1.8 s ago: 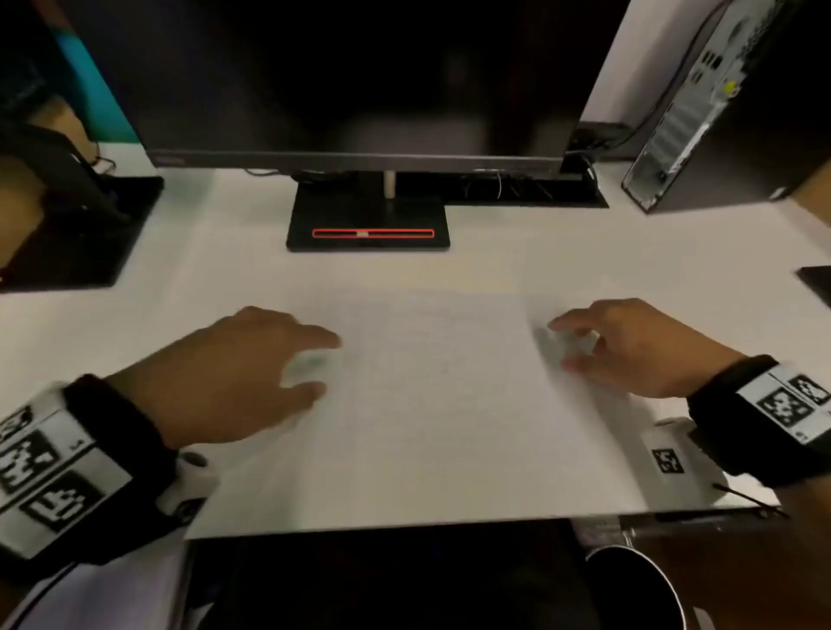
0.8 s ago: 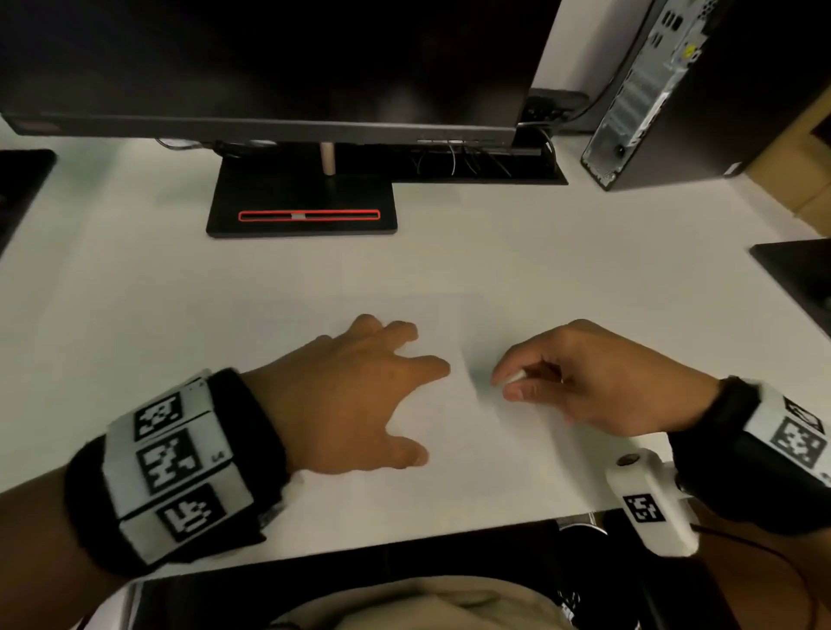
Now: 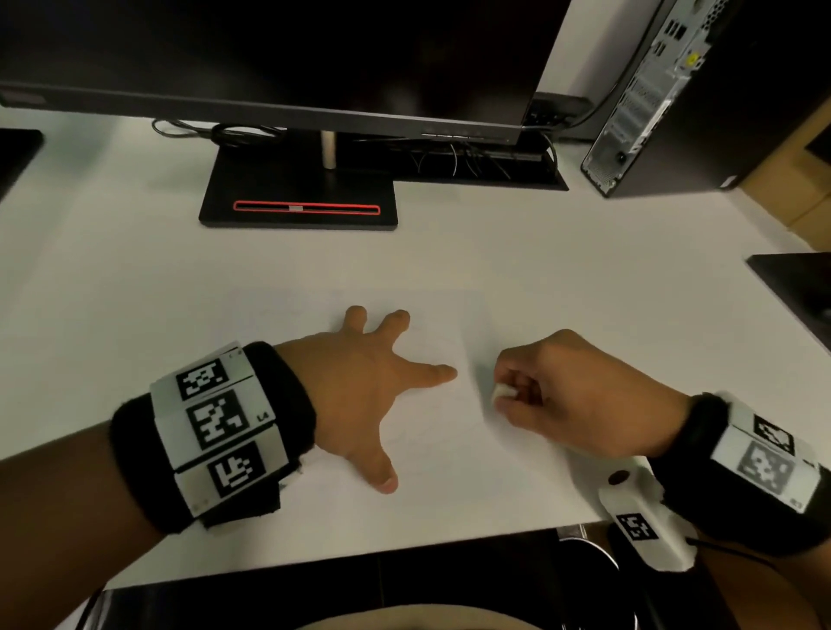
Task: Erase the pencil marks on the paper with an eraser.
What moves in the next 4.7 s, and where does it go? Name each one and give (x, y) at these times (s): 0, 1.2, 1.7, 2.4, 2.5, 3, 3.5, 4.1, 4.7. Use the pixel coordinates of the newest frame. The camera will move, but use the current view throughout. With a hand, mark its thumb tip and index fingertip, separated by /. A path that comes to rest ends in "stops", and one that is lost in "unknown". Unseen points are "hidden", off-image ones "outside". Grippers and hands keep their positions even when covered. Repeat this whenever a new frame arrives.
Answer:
small white eraser: (503, 392) (489, 416) hidden hidden hidden (481, 384) (492, 398) (480, 418) (467, 440)
right hand: (500, 402)/(515, 408) (485, 420)/(509, 428) (487, 392)/(519, 404) (482, 388)/(518, 411) (475, 394)/(513, 416) (472, 386)/(509, 411) (479, 402)/(520, 426) (474, 434)/(516, 453) (456, 438)/(502, 455)

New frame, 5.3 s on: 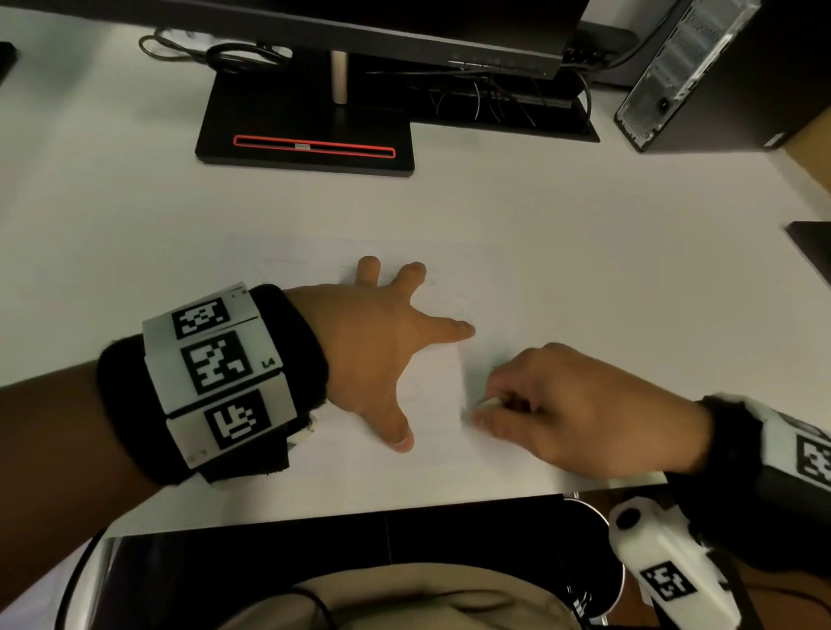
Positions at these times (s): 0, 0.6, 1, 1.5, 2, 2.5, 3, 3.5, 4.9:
small white eraser: (487, 405) (478, 405) (483, 380) (483, 368) (486, 377) (461, 409) (545, 294) (488, 367) (496, 324)
left hand: (406, 447)/(472, 327) (406, 449)/(472, 328) (406, 447)/(472, 327) (407, 448)/(472, 326) (405, 448)/(472, 329) (403, 447)/(453, 296) (405, 449)/(441, 292) (402, 447)/(443, 302) (399, 446)/(443, 304)
right hand: (473, 404)/(522, 423) (464, 405)/(511, 424) (471, 381)/(516, 403) (470, 370)/(519, 390) (482, 378)/(533, 396) (460, 408)/(461, 420) (537, 295)/(535, 302) (478, 361)/(512, 393) (483, 325)/(521, 354)

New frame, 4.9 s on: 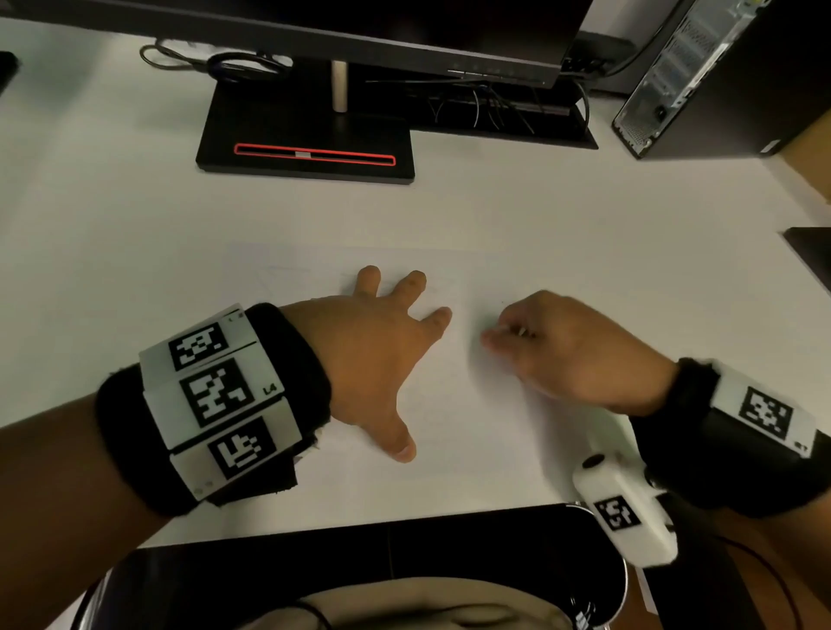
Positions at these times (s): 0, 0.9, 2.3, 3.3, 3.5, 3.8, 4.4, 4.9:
small white eraser: (497, 331) (481, 317) (495, 294) (477, 304) (472, 308) (464, 313) (464, 311) (458, 308)
left hand: (401, 456)/(445, 312) (402, 455)/(443, 313) (407, 460)/(427, 307) (407, 457)/(426, 307) (406, 459)/(425, 308) (407, 458)/(424, 309) (406, 456)/(413, 304) (408, 457)/(412, 304)
right hand: (485, 333)/(522, 362) (471, 315)/(506, 344) (486, 294)/(520, 319) (470, 300)/(506, 323) (464, 304)/(501, 326) (454, 308)/(495, 330) (453, 306)/(497, 326) (445, 308)/(491, 325)

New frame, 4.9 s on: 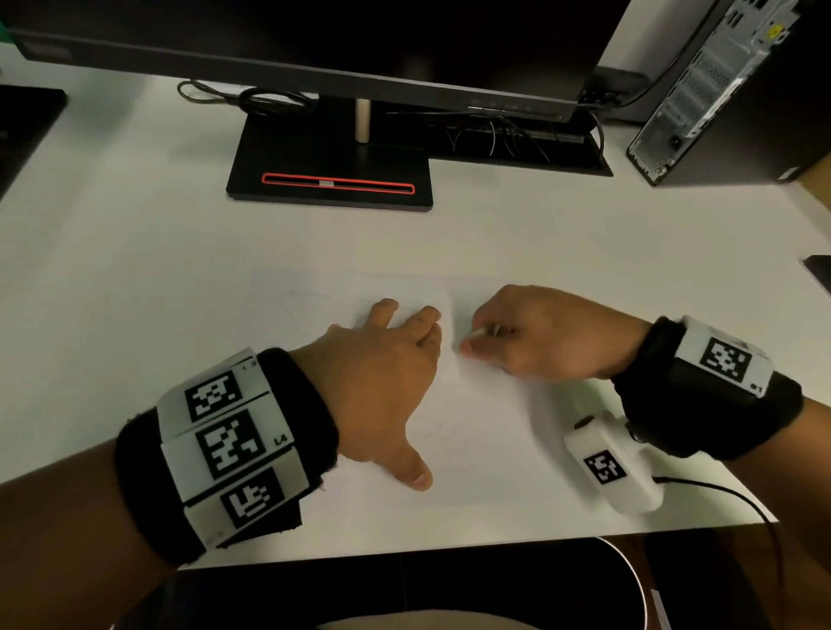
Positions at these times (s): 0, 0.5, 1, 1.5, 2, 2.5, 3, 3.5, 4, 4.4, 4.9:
small white eraser: (475, 335) (486, 301) (488, 292) (470, 314) (474, 297) (473, 290) (454, 304) (449, 301) (453, 276) (443, 283) (436, 305)
left hand: (425, 485)/(430, 330) (426, 486)/(430, 330) (424, 487)/(430, 330) (430, 483)/(429, 329) (397, 452)/(416, 305) stops
right hand: (462, 335)/(508, 352) (469, 304)/(506, 324) (469, 294)/(508, 314) (455, 317)/(502, 329) (463, 303)/(497, 324) (457, 296)/(495, 314) (444, 304)/(485, 317) (441, 301)/(483, 312) (440, 282)/(481, 295) (431, 287)/(471, 299) (428, 305)/(472, 314)

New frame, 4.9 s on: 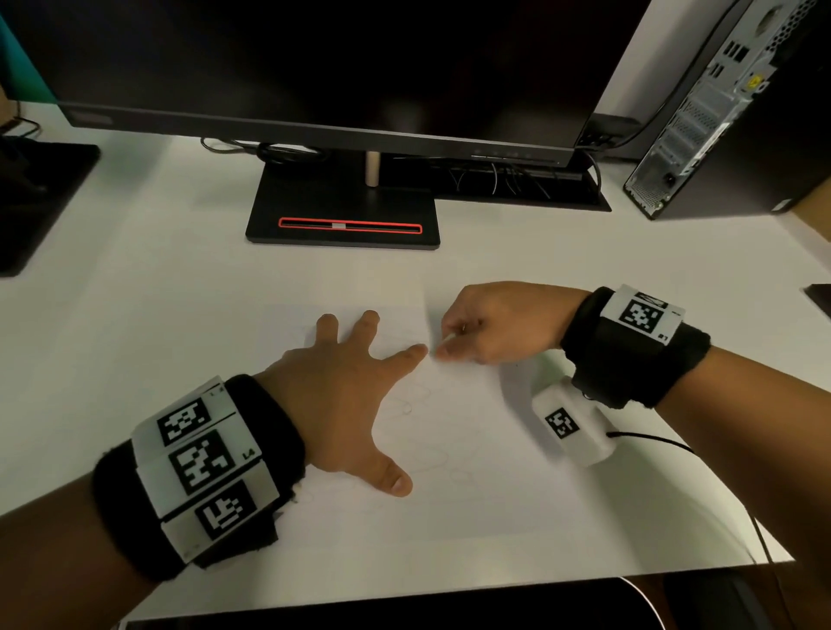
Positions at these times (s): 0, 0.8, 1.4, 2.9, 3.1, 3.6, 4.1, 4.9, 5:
small white eraser: (445, 342) (461, 357) (468, 348) (456, 419) (466, 396) (479, 398) (490, 412) (488, 452) (488, 415)
right hand: (438, 341)/(480, 350) (449, 361)/(494, 364) (453, 360)/(495, 363) (449, 417)/(491, 418) (456, 405)/(496, 409) (468, 405)/(513, 409) (479, 420)/(526, 426) (476, 452)/(522, 449) (477, 423)/(523, 421)

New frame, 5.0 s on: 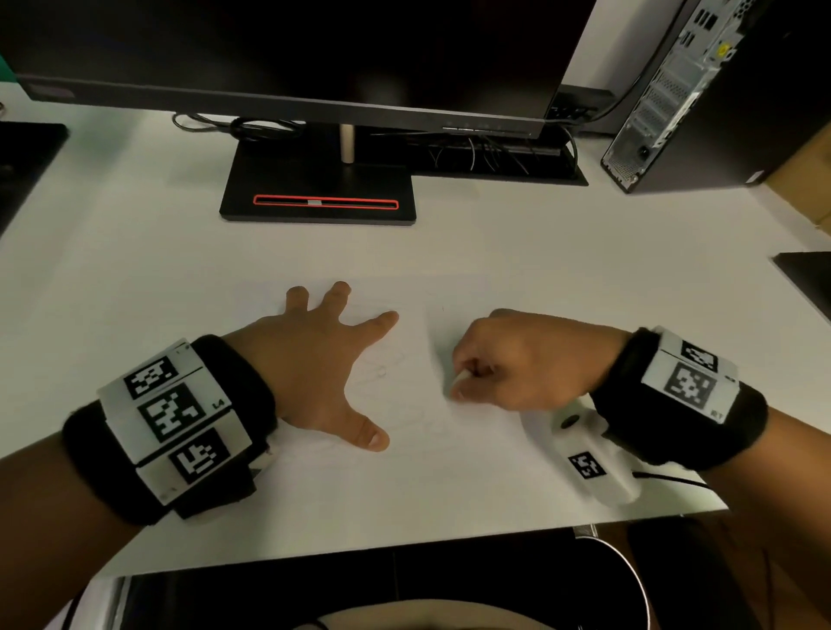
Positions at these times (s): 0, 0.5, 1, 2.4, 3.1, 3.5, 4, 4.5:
small white eraser: (460, 381) (449, 411) (444, 428) (430, 437) (452, 423) (457, 435) (435, 424) (442, 435)
left hand: (383, 449)/(393, 312) (383, 448)/(394, 313) (382, 450)/(394, 312) (381, 449)/(395, 312) (383, 447)/(393, 310) (384, 449)/(392, 313) (363, 462)/(394, 311) (346, 485)/(387, 322)
right hand: (449, 388)/(494, 385) (440, 412)/(471, 412) (438, 430)/(466, 429) (424, 436)/(458, 433) (445, 428)/(479, 438) (455, 436)/(491, 439) (425, 428)/(433, 447) (438, 423)/(430, 448)

